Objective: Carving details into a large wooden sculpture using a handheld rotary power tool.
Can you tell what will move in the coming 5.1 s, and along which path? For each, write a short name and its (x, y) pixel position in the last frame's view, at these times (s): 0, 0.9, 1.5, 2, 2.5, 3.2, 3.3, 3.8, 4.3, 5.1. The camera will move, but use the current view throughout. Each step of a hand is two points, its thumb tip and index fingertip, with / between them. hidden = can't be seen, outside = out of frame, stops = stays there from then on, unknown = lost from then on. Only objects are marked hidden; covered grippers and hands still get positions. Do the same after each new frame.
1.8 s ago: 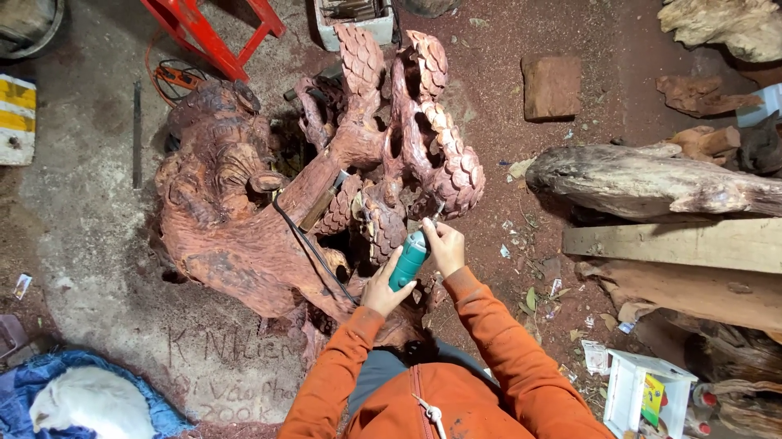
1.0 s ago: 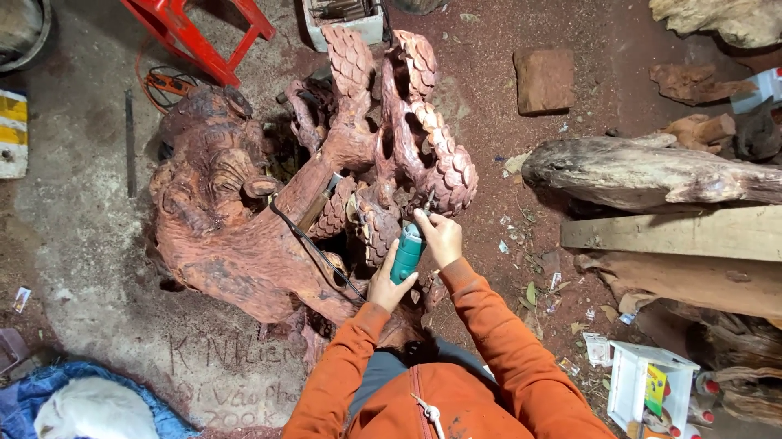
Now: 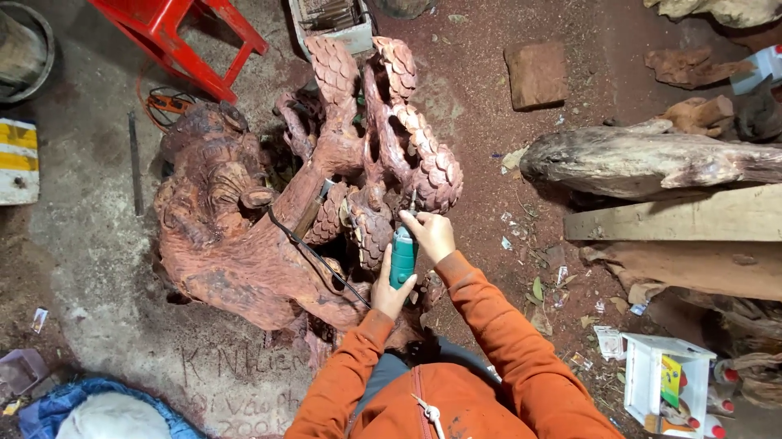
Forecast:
teal corded rotary carving tool: (403, 256) (401, 251) (392, 247) (392, 245) (399, 239) (389, 275) (387, 260) (386, 226) (390, 221) (392, 217)
left hand: (417, 274)/(389, 243) (414, 271)/(386, 238) (396, 273)/(382, 233) (396, 272)/(383, 232) (402, 267)/(389, 225) (404, 295)/(371, 261) (404, 280)/(373, 242) (393, 253)/(377, 210) (396, 250)/(379, 205) (400, 246)/(382, 200)
right hand: (401, 212)/(414, 230) (402, 207)/(409, 226) (410, 208)/(409, 223) (413, 207)/(410, 220) (413, 193)/(411, 217) (383, 223)/(394, 243) (388, 208)/(396, 231) (406, 187)/(405, 211) (407, 179)/(399, 198) (410, 174)/(399, 181)

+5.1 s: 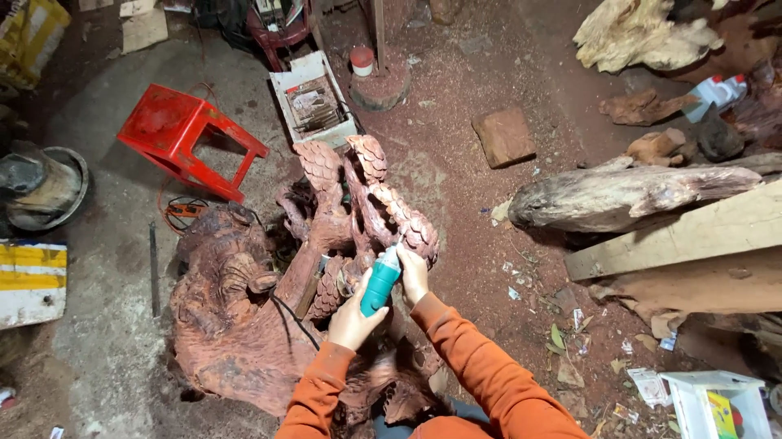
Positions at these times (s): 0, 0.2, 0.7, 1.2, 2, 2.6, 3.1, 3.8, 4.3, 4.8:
teal corded rotary carving tool: (381, 282) (383, 280) (382, 279) (380, 275) (398, 356) (383, 321) (370, 276) (373, 270) (373, 264) (365, 265)
left hand: (390, 307)/(370, 268) (392, 304)/(370, 266) (392, 303)/(367, 267) (391, 302)/(371, 261) (415, 378)/(381, 343) (397, 358)/(373, 303) (370, 310)/(373, 257) (369, 301)/(376, 252) (368, 295)/(376, 247) (363, 296)/(369, 246)
right hand: (392, 241)/(384, 248) (389, 237)/(382, 247) (391, 239)/(394, 261) (397, 239)/(391, 246) (394, 305)/(401, 326) (398, 278)/(390, 294) (399, 247)/(388, 254) (403, 241)/(392, 250) (403, 237)/(393, 247) (394, 239)/(385, 249)

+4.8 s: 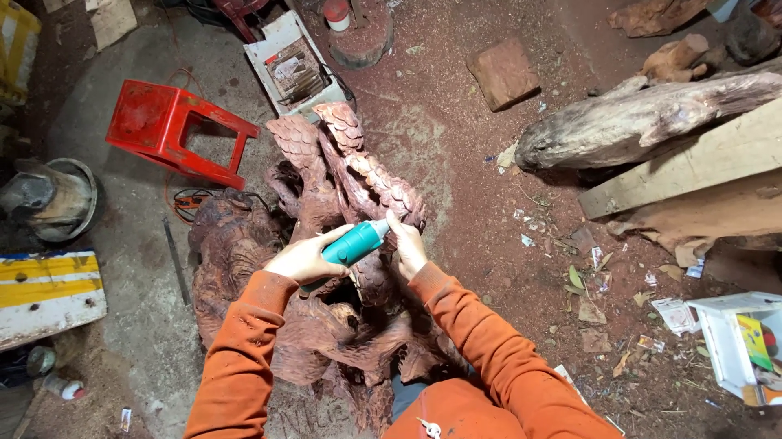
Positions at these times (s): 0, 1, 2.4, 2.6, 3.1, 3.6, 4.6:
teal corded rotary carving tool: (356, 243) (397, 272) (384, 301) (391, 298) (395, 287) (393, 301) (371, 290)
left hand: (351, 276)/(354, 224) (416, 289)/(384, 253) (394, 331)/(372, 287) (404, 322)/(377, 283) (405, 313)/(382, 277) (406, 323)/(377, 288) (371, 323)/(362, 276)
right hand: (384, 211)/(378, 221) (394, 222)/(397, 235) (389, 254)/(399, 275) (395, 253)/(407, 268) (402, 245)/(415, 261) (391, 258)/(403, 267) (391, 252)/(392, 265)

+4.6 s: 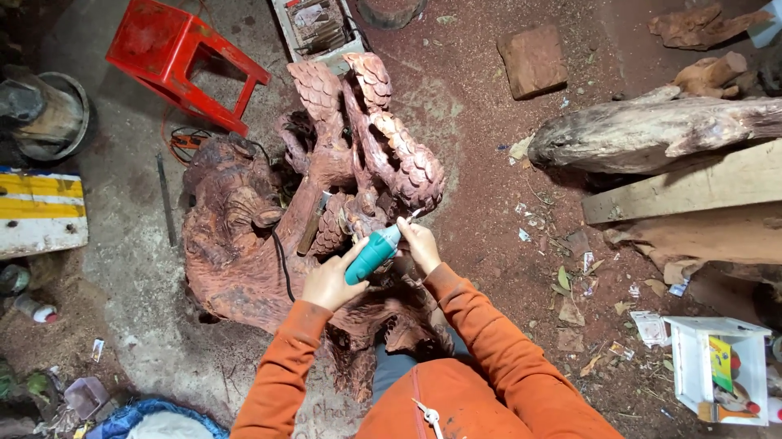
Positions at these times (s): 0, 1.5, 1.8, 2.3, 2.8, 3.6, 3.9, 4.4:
teal corded rotary carving tool: (373, 255) (394, 340) (392, 344) (382, 350) (345, 362) (354, 325) (357, 321) (361, 322)
left hand: (370, 287)/(367, 239) (403, 364)/(379, 325) (400, 372)/(376, 333) (388, 378)/(368, 335) (343, 396)/(329, 349) (354, 339)/(336, 313) (358, 333)/(340, 308) (364, 333)/(347, 311)
right hand: (397, 220)/(395, 234) (399, 296)/(409, 313) (402, 302)/(404, 313) (395, 307)/(397, 322) (362, 318)/(369, 334) (353, 280)/(367, 283) stops

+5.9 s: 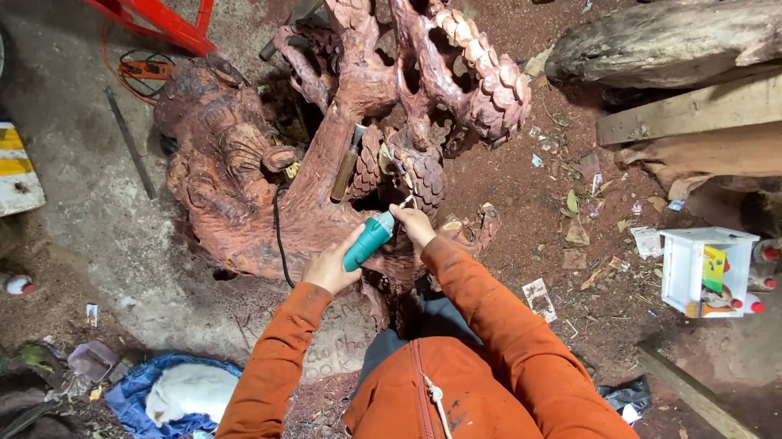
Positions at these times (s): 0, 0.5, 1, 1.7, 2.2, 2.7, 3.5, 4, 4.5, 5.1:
teal corded rotary carving tool: (370, 240) (376, 250) (385, 272) (400, 265) (409, 259) (412, 264) (413, 259) (412, 265) (405, 272) (401, 262)
left hand: (362, 271)/(362, 226) (374, 280)/(367, 238) (390, 299)/(373, 260) (408, 292)/(387, 252) (420, 286)/(395, 247) (425, 294)/(398, 255) (430, 290)/(409, 248) (428, 295)/(407, 255) (418, 302)/(398, 259) (407, 293)/(392, 252)
right hand: (389, 206)/(392, 217) (389, 212)/(396, 225) (389, 232)/(399, 239) (405, 218)/(409, 229) (409, 214)/(411, 226) (408, 220)/(411, 226) (411, 214)/(407, 225) (410, 221)/(407, 229) (407, 224)/(408, 232) (407, 216)/(411, 231)

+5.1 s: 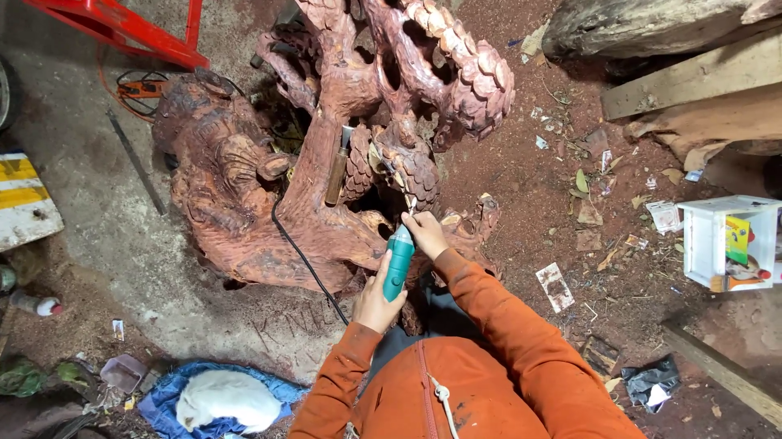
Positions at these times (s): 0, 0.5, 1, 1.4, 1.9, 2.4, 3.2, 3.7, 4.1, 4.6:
teal corded rotary carving tool: (398, 261) (402, 261) (404, 262) (405, 263) (404, 262) (392, 255) (394, 244) stops
left hand: (405, 292)/(387, 251) (408, 291)/(389, 251) (415, 291)/(392, 253) (416, 290)/(392, 252) (414, 292)/(392, 252) (407, 280)/(380, 245) (408, 268)/(379, 233) stops
right hand: (402, 213)/(408, 228) (404, 212)/(409, 226) (403, 214)/(408, 224) (404, 212)/(409, 224) (404, 213)/(409, 222) (386, 206)/(402, 222) (388, 195)/(405, 213) (391, 200)/(408, 218) (388, 195)/(404, 212) (388, 196)/(402, 208)

